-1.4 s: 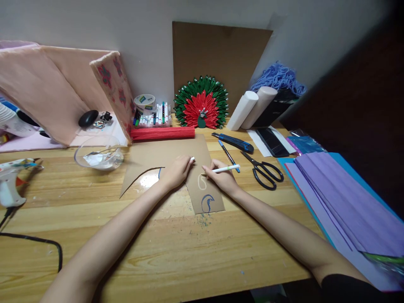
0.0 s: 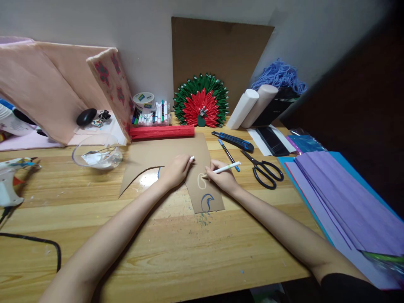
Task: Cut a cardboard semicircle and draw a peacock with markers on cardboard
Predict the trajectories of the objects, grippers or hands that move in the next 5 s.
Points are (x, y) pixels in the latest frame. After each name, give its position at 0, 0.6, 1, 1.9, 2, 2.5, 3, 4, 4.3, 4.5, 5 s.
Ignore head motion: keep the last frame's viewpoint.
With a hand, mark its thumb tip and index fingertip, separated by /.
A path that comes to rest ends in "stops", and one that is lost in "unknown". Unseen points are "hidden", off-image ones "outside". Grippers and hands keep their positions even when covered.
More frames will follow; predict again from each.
white marker: (225, 168) (225, 168) (225, 168) (223, 163) (221, 163) (224, 174) (221, 158) (223, 151) stops
black marker with teal end: hidden hidden hidden hidden hidden hidden hidden (206, 151) (244, 184) (266, 162) (220, 165)
left hand: (193, 160)/(194, 164) (193, 160)/(194, 164) (193, 160)/(194, 164) (196, 165)/(196, 168) (197, 166)/(197, 168) (198, 179)/(196, 186) (181, 155)/(181, 149) (195, 159)/(190, 161) (210, 203)/(204, 208) (178, 163)/(177, 180) (184, 155)/(189, 163)
right hand: (206, 169)/(213, 175) (207, 172)/(216, 175) (208, 174)/(217, 177) (209, 162)/(208, 162) (208, 162)/(208, 163) (210, 175)/(214, 178) (216, 159)/(210, 158) (214, 157)/(202, 159) (218, 183)/(207, 176) (237, 161)/(231, 156) (205, 173)/(204, 173)

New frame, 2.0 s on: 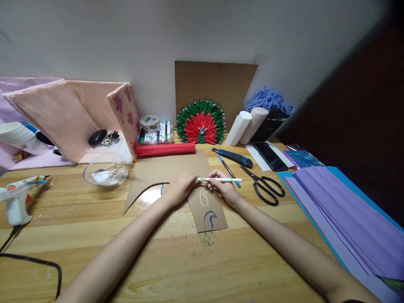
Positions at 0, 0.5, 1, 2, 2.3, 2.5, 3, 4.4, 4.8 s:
white marker: (222, 179) (225, 190) (221, 175) (223, 167) stops
black marker with teal end: hidden hidden hidden (207, 168) (243, 201) (262, 179) (221, 181) stops
left hand: (199, 183)/(199, 185) (201, 196)/(199, 203) (184, 172)/(183, 166) (197, 177)/(192, 178) (212, 220)/(206, 225) (182, 181)/(181, 197) (187, 172)/(191, 180) stops
right hand: (209, 179)/(209, 179) (211, 191)/(216, 195) (217, 176)/(211, 174) (214, 174)/(204, 176) (219, 200)/(209, 193) (236, 178)/(230, 173) (207, 190)/(206, 189) stops

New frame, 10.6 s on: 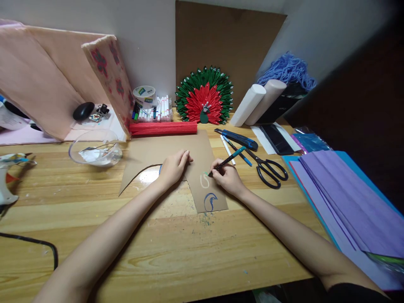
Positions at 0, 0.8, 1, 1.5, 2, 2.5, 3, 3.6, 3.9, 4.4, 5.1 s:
black marker with teal end: (227, 161) (227, 162) (228, 162) (226, 164) (226, 164) (226, 163) (225, 164) (228, 169) stops

